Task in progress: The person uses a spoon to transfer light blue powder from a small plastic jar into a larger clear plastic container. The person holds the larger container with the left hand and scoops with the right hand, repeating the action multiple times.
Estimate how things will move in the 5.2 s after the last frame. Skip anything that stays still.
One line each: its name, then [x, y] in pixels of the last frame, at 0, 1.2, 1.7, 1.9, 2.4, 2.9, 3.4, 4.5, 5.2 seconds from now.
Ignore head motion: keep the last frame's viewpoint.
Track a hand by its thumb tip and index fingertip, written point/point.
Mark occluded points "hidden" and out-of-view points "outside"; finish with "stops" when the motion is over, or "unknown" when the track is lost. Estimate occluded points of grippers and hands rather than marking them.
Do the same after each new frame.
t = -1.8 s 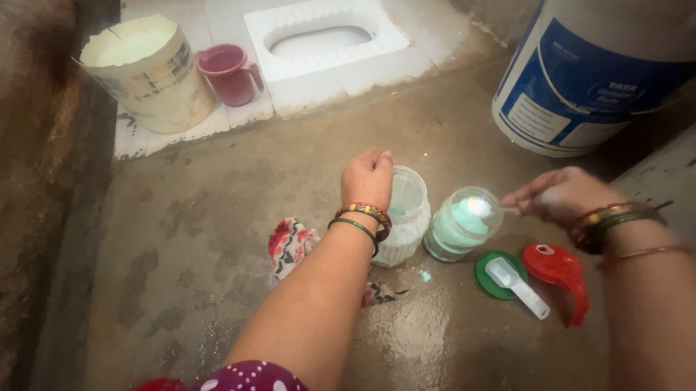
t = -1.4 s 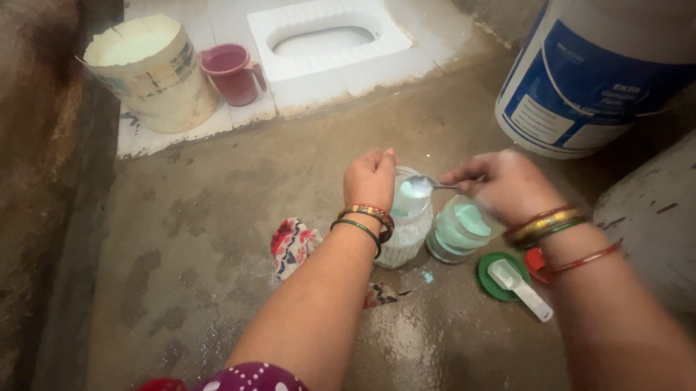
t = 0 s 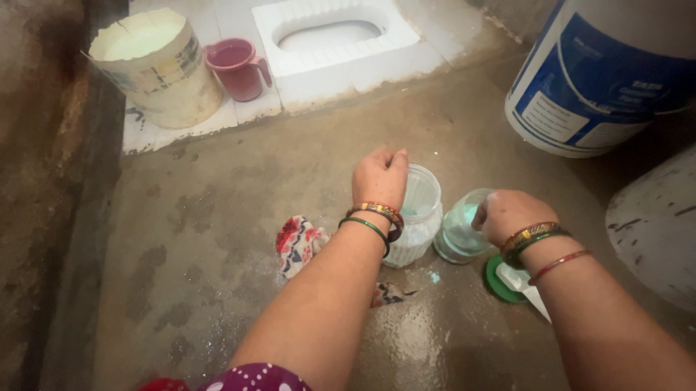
metal spoon: hidden [463, 173] [475, 210] [477, 211] [486, 222] [469, 189] [437, 185] hidden [478, 194]
right hand: [488, 225]/[478, 227] [492, 181]/[483, 175] [493, 214]/[478, 208] [486, 221]/[476, 214] [510, 222]/[495, 216] [498, 193]/[489, 186] [455, 194]/[448, 184] [487, 230]/[477, 232] [507, 197]/[492, 191]

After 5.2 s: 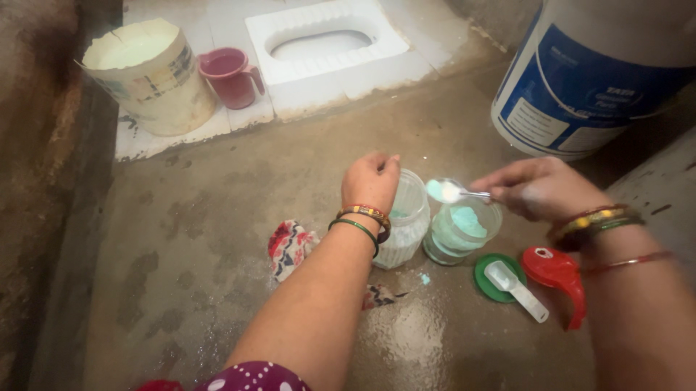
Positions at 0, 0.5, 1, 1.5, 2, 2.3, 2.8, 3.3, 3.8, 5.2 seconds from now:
metal spoon: [463, 193] [461, 177] [472, 205] [463, 209] [455, 214] [477, 198] [433, 178] [465, 186] [457, 191] [476, 184]
left hand: [396, 158]/[389, 163] [395, 158]/[390, 165] [414, 164]/[399, 168] [415, 169]/[401, 173] [415, 168]/[400, 171] [414, 167]/[400, 169] [398, 159]/[395, 166] [415, 172]/[402, 171] [403, 160]/[397, 166] [387, 158]/[385, 160]
right hand: [491, 195]/[477, 190] [484, 180]/[473, 173] [485, 211]/[469, 200] [459, 211]/[447, 211] [478, 211]/[465, 207] [506, 202]/[492, 195] [458, 189]/[449, 176] [479, 191]/[470, 188] [469, 191]/[465, 190] [507, 185]/[495, 179]

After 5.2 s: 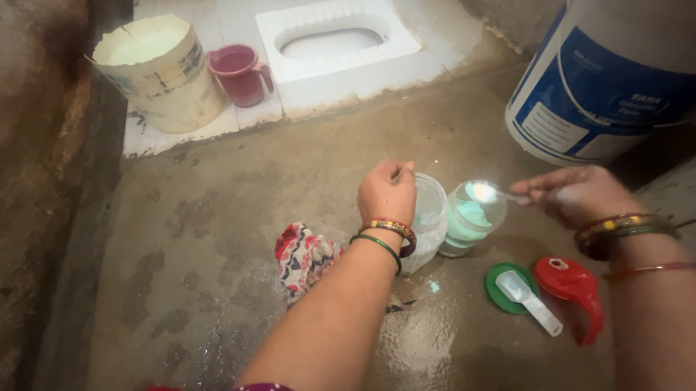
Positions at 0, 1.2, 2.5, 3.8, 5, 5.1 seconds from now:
metal spoon: [499, 194] [474, 217] [473, 184] [486, 208] [469, 184] [458, 188]
right hand: [533, 197]/[520, 190] [493, 215]/[476, 210] [511, 194]/[494, 182] [506, 210]/[497, 205] [499, 188]/[489, 177] [485, 194]/[476, 183]

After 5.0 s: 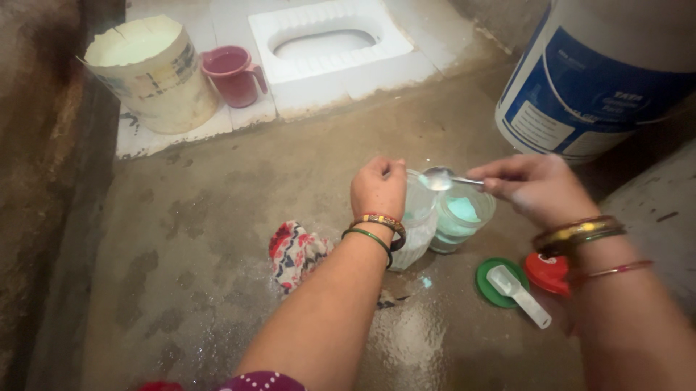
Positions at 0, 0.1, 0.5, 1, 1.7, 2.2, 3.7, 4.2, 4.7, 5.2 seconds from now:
metal spoon: [455, 179] [443, 183] [476, 199] [467, 216] [491, 201] [489, 187] [469, 220] [483, 195] [444, 186] [439, 188]
right hand: [483, 183]/[473, 172] [470, 189]/[461, 178] [498, 195]/[488, 189] [478, 214]/[469, 213] [517, 206]/[507, 199] [516, 193]/[504, 186] [475, 217]/[472, 213] [514, 196]/[502, 189] [467, 191]/[460, 179] [460, 196]/[450, 183]

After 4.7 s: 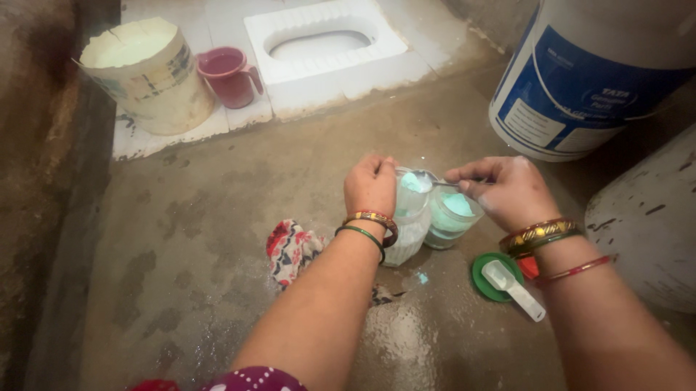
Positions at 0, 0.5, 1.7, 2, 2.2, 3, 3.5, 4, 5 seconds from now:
metal spoon: [436, 181] [431, 183] [459, 207] [476, 202] [484, 198] [490, 192] [433, 184] [436, 178] [469, 207]
right hand: [459, 186]/[452, 175] [452, 191]/[442, 179] [471, 205]/[463, 203] [493, 199]/[488, 193] [509, 200]/[501, 190] [517, 197]/[507, 191] [460, 194]/[453, 184] [463, 183]/[455, 173] [487, 206]/[484, 198]

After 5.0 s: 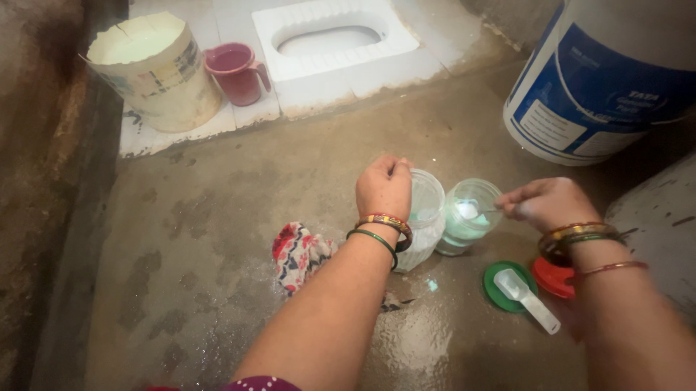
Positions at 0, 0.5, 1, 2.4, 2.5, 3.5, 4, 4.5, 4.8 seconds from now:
metal spoon: [484, 211] [503, 209] [452, 184] [472, 209] [476, 209] [502, 203] [456, 186] [445, 186] [484, 170]
right hand: [504, 211]/[500, 202] [532, 213]/[524, 204] [476, 190]/[468, 177] [490, 211]/[482, 206] [493, 207]/[486, 202] [530, 205]/[523, 196] [486, 190]/[478, 179] [473, 195]/[464, 182] [513, 180]/[503, 168]

